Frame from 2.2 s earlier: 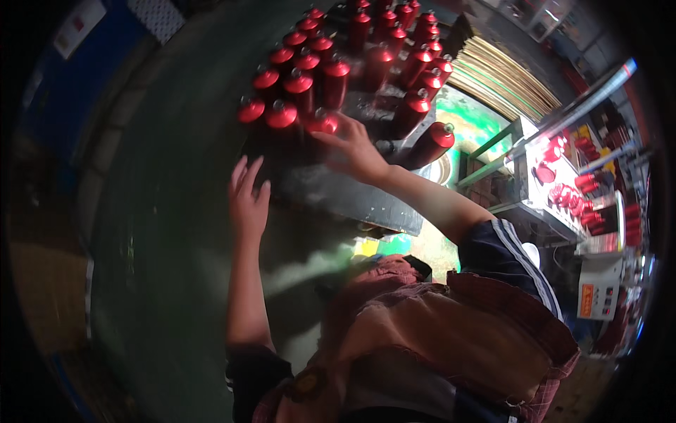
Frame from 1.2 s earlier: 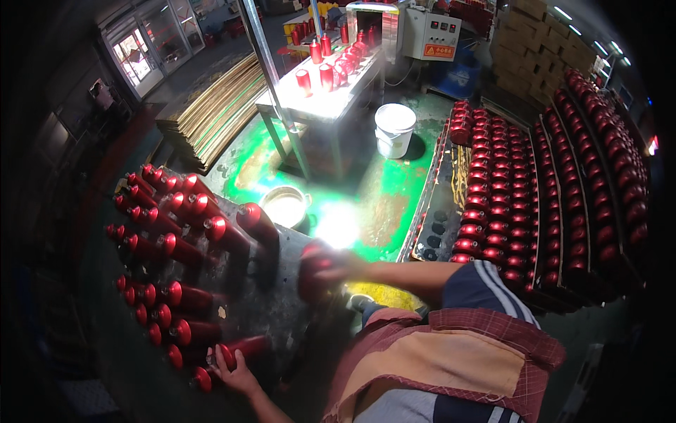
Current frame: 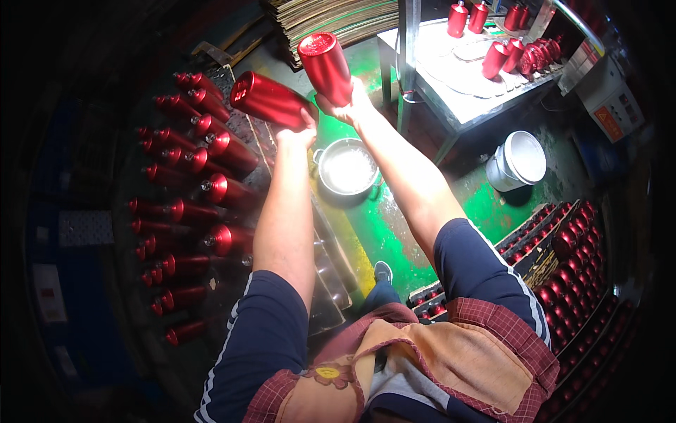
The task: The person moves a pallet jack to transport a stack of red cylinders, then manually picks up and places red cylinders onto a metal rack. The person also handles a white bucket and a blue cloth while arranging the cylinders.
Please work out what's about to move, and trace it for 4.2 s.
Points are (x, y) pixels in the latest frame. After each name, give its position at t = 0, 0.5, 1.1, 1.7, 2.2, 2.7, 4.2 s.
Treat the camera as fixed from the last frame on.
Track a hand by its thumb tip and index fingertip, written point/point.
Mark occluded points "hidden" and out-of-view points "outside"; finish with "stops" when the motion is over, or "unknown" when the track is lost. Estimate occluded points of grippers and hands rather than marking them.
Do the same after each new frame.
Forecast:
red metal bottle: (325, 69) (344, 84) (256, 312) (264, 307) hidden hidden hidden
red metal bottle: (270, 102) (112, 225) (220, 324) (234, 322) (234, 322) (234, 322) hidden
left hand: (273, 110)/(291, 101) (107, 211)/(119, 181) (226, 328)/(212, 320) (228, 358)/(216, 352) (159, 376)/(157, 373) (150, 339)/(150, 337) (112, 118)/(114, 116)
right hand: (331, 82)/(326, 77) (367, 72)/(346, 73) (262, 326)/(238, 319) (273, 315)/(246, 306) (145, 362)/(132, 358) (117, 292)/(113, 288) (126, 97)/(129, 94)

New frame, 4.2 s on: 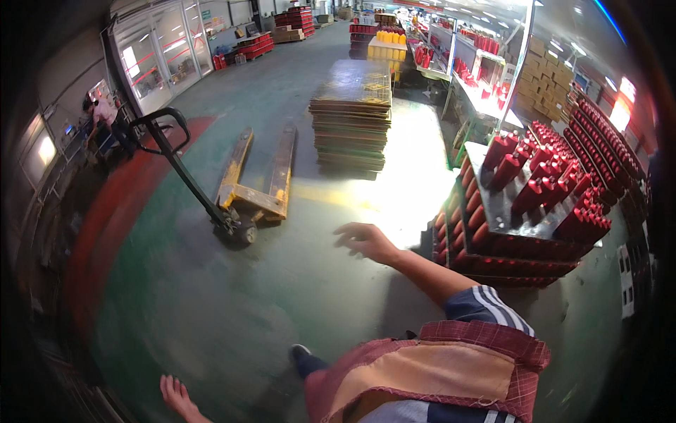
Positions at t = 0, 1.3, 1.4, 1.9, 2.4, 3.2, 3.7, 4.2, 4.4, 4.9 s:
yellow pallet jack: (251, 201) (187, 160) (186, 163) (202, 214) (177, 245) (254, 371) (371, 385) (485, 394) (495, 403) (529, 384)
left hand: (166, 380)/(162, 375) (154, 144)/(153, 138) (143, 173)/(145, 169) (182, 306)/(183, 293) (169, 334)/(178, 308) (235, 410)/(234, 398) (372, 417)/(371, 412) (485, 398)/(482, 402) (499, 400)/(495, 402) (525, 394)/(521, 395)
right hand: (344, 243)/(336, 233) (241, 226)/(247, 223) (228, 227)/(236, 222) (176, 291)/(188, 291) (167, 334)/(179, 336) outside outside outside outside (605, 371)/(603, 369)

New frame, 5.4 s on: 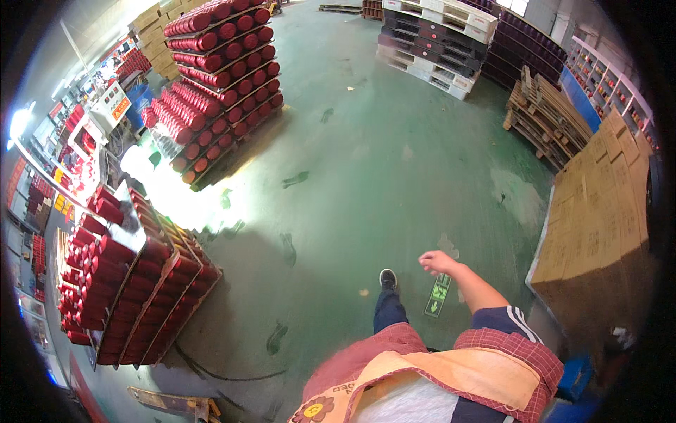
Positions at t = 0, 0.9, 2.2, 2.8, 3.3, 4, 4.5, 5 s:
yellow pallet jack: (195, 408) (239, 293) (426, 109) (427, 87) (430, 136) (536, 286) (492, 413) outside
left hand: (217, 408)/(216, 409) (298, 279)/(289, 294) (532, 191)/(535, 202) (477, 93)/(478, 103) (478, 145)/(480, 154) (620, 277)/(611, 286) unknown
right hand: (420, 262)/(419, 262) (343, 116)/(341, 121) (396, 80)/(387, 74) (391, 70)/(384, 64) (473, 148)/(466, 145) (574, 338)/(563, 352) unknown

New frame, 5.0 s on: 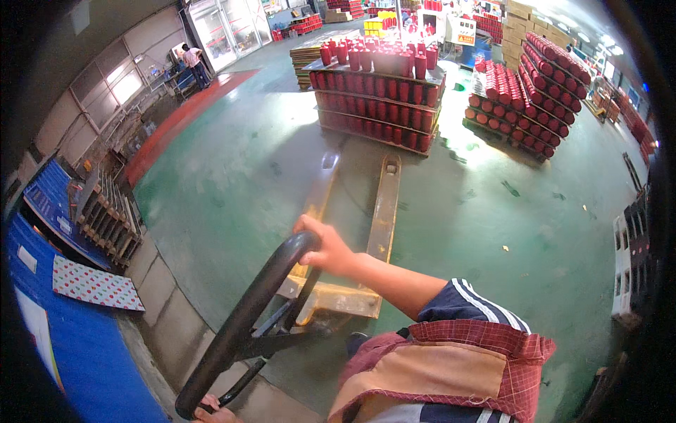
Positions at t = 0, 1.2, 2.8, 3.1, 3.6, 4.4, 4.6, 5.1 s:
yellow pallet jack: (333, 296) (178, 232) (259, 129) (246, 128) (295, 149) (283, 148) (246, 141) (268, 146)
left hand: (190, 408)/(202, 404) (133, 231)/(144, 221) (195, 164)/(204, 181) (200, 171)/(204, 178) (197, 252)/(202, 252) (199, 252)/(204, 248) (203, 202)/(206, 197) (197, 240)/(202, 239)
right hand: (293, 265)/(300, 237) (207, 284)/(240, 277) (310, 177)/(297, 187) (252, 188)/(256, 196) (212, 278)/(223, 281) (218, 274)/(231, 277) (222, 226)/(238, 230) (213, 269)/(228, 274)

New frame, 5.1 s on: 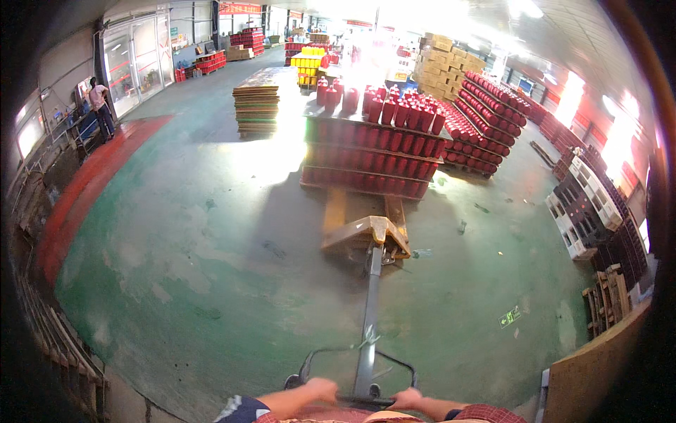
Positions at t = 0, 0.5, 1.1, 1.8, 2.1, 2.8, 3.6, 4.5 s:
yellow pallet jack: (368, 233) (375, 225) (386, 227) (380, 232) (383, 228) (322, 226) (289, 188) (225, 173)
pallet stack of red bottles: (373, 143) (373, 143) (373, 143) (373, 143) (373, 143) (322, 135) (295, 114) (256, 109)
left hand: (334, 400)/(331, 394) (312, 365)/(306, 354) (327, 338)/(319, 323) (305, 396)/(300, 385) (326, 370)/(317, 356) (278, 355)/(283, 346) (217, 238)/(228, 236) (172, 199)/(179, 199)
right hand: (385, 410)/(393, 401) (375, 393)/(388, 382) (396, 361)/(409, 353) (359, 414)/(368, 406) (387, 388)/(393, 380) (336, 393)/(353, 391) (227, 297)/(234, 305) (157, 234)/(162, 241)

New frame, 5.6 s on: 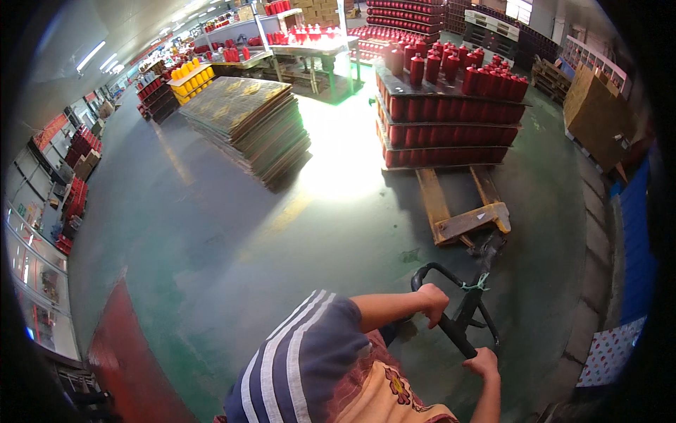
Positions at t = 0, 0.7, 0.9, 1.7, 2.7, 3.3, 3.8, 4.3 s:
yellow pallet jack: (471, 220) (390, 235) (362, 232) (258, 258) (135, 273) (154, 218) (139, 210) (149, 197)
pallet stack of red bottles: (449, 109) (331, 101) (294, 97) (245, 155) (128, 203) (135, 143) (121, 153) (141, 150)
left hand: (427, 326)/(428, 315) (320, 349)/(329, 340) (286, 345)/(296, 336) (188, 321)/(199, 314) (124, 288)/(136, 281) (107, 262)/(118, 260) (108, 240)/(118, 240) (118, 220)/(126, 219)
right hand: (463, 364)/(470, 360) (364, 401)/(376, 399) (328, 399)/(340, 398) (208, 368)/(211, 367) (131, 321)/(132, 320) (112, 296)/(112, 295) (110, 267)/(110, 266) (118, 243)/(119, 242)

